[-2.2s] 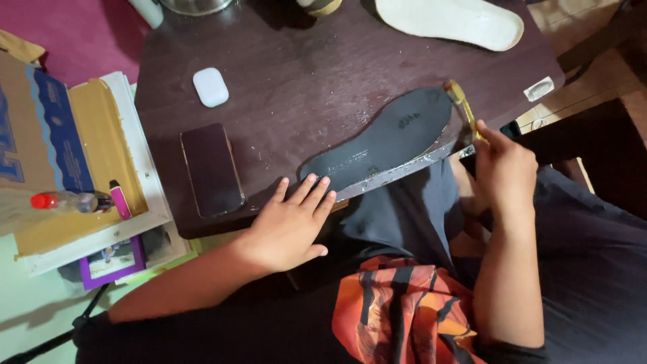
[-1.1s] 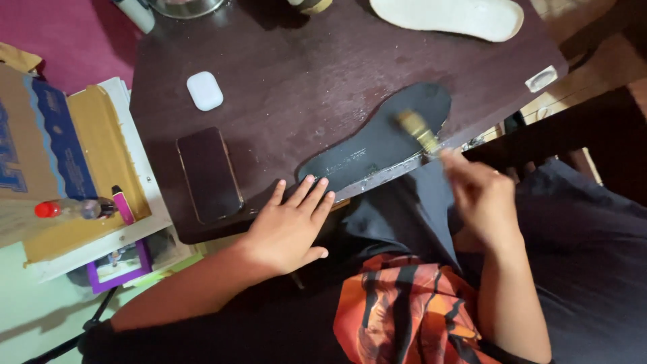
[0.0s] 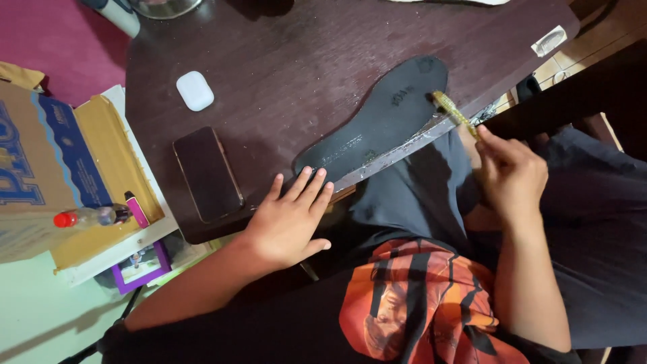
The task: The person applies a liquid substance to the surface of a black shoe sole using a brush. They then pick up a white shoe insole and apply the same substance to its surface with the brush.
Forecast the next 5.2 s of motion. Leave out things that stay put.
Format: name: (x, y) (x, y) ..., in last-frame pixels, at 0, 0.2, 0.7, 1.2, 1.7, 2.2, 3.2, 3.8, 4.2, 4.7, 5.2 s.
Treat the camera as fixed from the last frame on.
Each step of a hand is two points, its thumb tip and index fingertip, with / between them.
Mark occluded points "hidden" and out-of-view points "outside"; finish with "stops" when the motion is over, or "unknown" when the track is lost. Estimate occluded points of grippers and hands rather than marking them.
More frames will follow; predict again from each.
yellow toothbrush: (461, 119) (396, 163) (371, 173) (391, 163) (401, 156) (430, 145) (421, 148) (445, 141) (423, 150) (372, 186) (394, 158)
black insole with lime underside: (373, 127) (373, 127) (373, 125) (374, 126) (373, 124) (374, 123) (373, 121) (372, 122) (374, 124) (386, 132) (377, 125)
left hand: (328, 244)/(330, 185) (325, 245)/(328, 188) (325, 246)/(328, 185) (325, 247)/(328, 188) (326, 246)/(328, 188) (327, 244)/(327, 190) (328, 243)/(330, 184) (324, 245)/(329, 187) (324, 236)/(329, 191) (335, 191)/(323, 170) (322, 179)/(318, 165)
right hand: (480, 144)/(480, 128) (428, 180)/(420, 173) (405, 190)/(393, 180) (426, 177)/(410, 165) (434, 167)/(423, 156) (461, 156)/(451, 145) (455, 152)/(444, 146) (479, 164)/(470, 150) (441, 174)/(437, 158) (399, 215)/(388, 198) (414, 181)/(404, 167)

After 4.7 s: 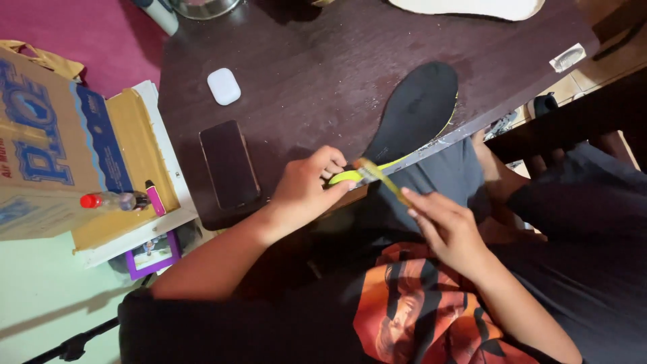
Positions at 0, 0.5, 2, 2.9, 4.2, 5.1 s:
yellow toothbrush: (386, 182) (409, 158) (435, 129) (526, 129) outside outside
black insole with lime underside: (402, 131) (394, 124) (387, 127) (332, 86) outside outside
white insole: (467, 6) (467, 6) (467, 6) (467, 6) outside outside
left hand: (349, 185)/(339, 165) (339, 173)/(335, 159) (324, 166)/(331, 152) (285, 137)/(285, 123) outside outside
right hand: (410, 212)/(401, 194) (427, 182)/(418, 167) (449, 157)/(442, 145) (517, 171)/(532, 148) (629, 21)/outside outside

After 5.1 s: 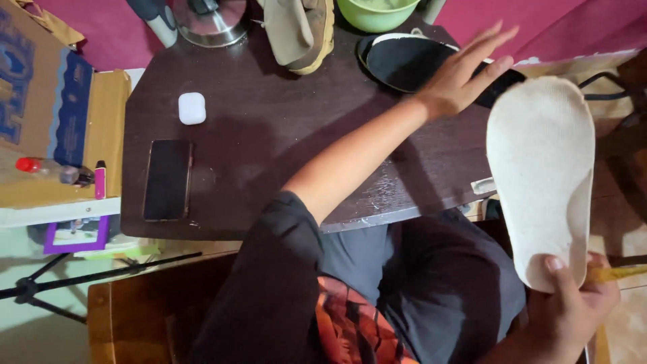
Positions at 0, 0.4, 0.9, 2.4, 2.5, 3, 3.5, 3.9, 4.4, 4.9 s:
yellow toothbrush: (619, 272) (501, 200) outside (323, 222) (318, 227) (319, 233) (360, 218) (360, 214) (326, 230) (337, 219)
white insole: (543, 182) (410, 207) (301, 160) (305, 172) (311, 173) (311, 184) (306, 190) (309, 192) (295, 194) (295, 193)
left hand: (508, 63)/(518, 28) (367, 178)/(379, 162) (274, 221)/(273, 181) (269, 264)/(275, 218) (265, 265)/(274, 220) (255, 253)/(272, 222) (257, 257)/(276, 223) (258, 244)/(270, 227) (266, 263)/(283, 220) (263, 265)/(282, 222)
right hand: (556, 259)/(575, 264) (464, 220)/(468, 218) (444, 0)/outside (334, 257)/(334, 242) (332, 262)/(331, 245) (338, 273)/(327, 247) (368, 259)/(365, 239) (365, 249)/(363, 230) (337, 271)/(330, 265) (347, 263)/(338, 251)

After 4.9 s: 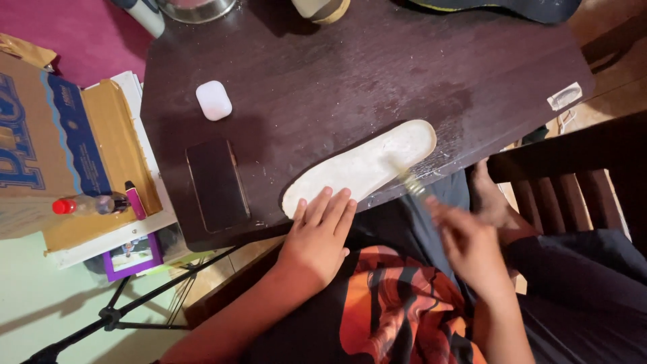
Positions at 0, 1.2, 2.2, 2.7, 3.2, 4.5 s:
yellow toothbrush: (413, 185) (422, 187) (384, 216) (383, 226) (408, 201) (400, 196)
white insole: (362, 169) (370, 170) (388, 166) (388, 165) (389, 156) (385, 152)
left hand: (347, 251)/(352, 202) (324, 264)/(334, 216) (319, 265)/(318, 211) (323, 270)/(322, 213) (325, 263)/(326, 207) (326, 266)/(327, 210)
right hand: (438, 228)/(426, 218) (438, 224)/(433, 203) (405, 255)/(401, 239) (405, 260)/(391, 242) (423, 244)/(422, 221) (417, 237)/(415, 224)

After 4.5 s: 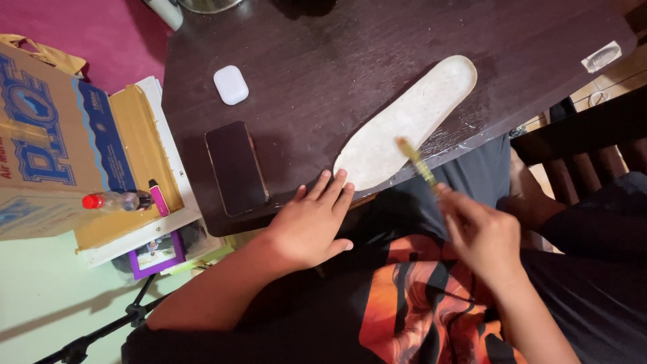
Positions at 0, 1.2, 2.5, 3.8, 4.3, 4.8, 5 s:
yellow toothbrush: (424, 170) (413, 165) (385, 154) (400, 163) (386, 163) (429, 142) (402, 166)
white insole: (406, 122) (403, 116) (403, 107) (400, 104) (397, 105) stops
left hand: (349, 246)/(347, 188) (350, 245)/(354, 187) (348, 236)/(354, 187) (347, 240)/(345, 198) (347, 244)/(345, 205) (348, 242)/(353, 188) (350, 236)/(352, 185)
right hand: (445, 212)/(442, 198) (440, 194)/(441, 166) (419, 181)/(401, 168) (431, 192)/(420, 175) (415, 191)/(401, 174) (451, 172)/(441, 152) (430, 194)/(421, 180)

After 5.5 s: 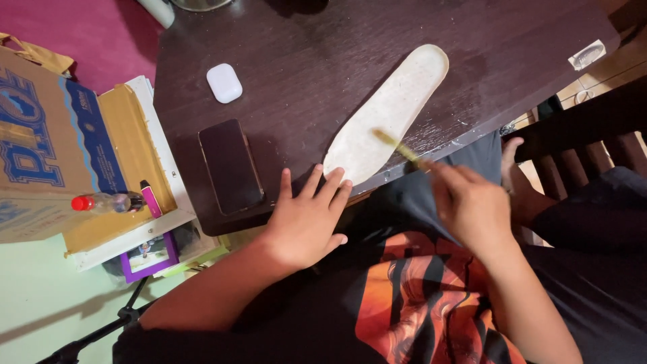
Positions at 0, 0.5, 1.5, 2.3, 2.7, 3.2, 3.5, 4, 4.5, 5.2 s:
yellow toothbrush: (404, 151) (420, 132) (382, 172) (463, 108) (464, 105) (461, 92) (443, 102) (404, 115) (362, 160) (467, 94)
left hand: (344, 238)/(346, 184) (344, 237)/(346, 183) (351, 244)/(364, 189) (351, 246)/(356, 190) stops
right hand: (435, 187)/(425, 170) (419, 197)/(403, 184) (411, 193)/(393, 178) (485, 146)/(477, 120) (498, 142)/(475, 115) (484, 128)/(472, 103) (460, 132)/(455, 119) (429, 146)/(418, 131) (400, 185)/(388, 177) (493, 130)/(483, 105)

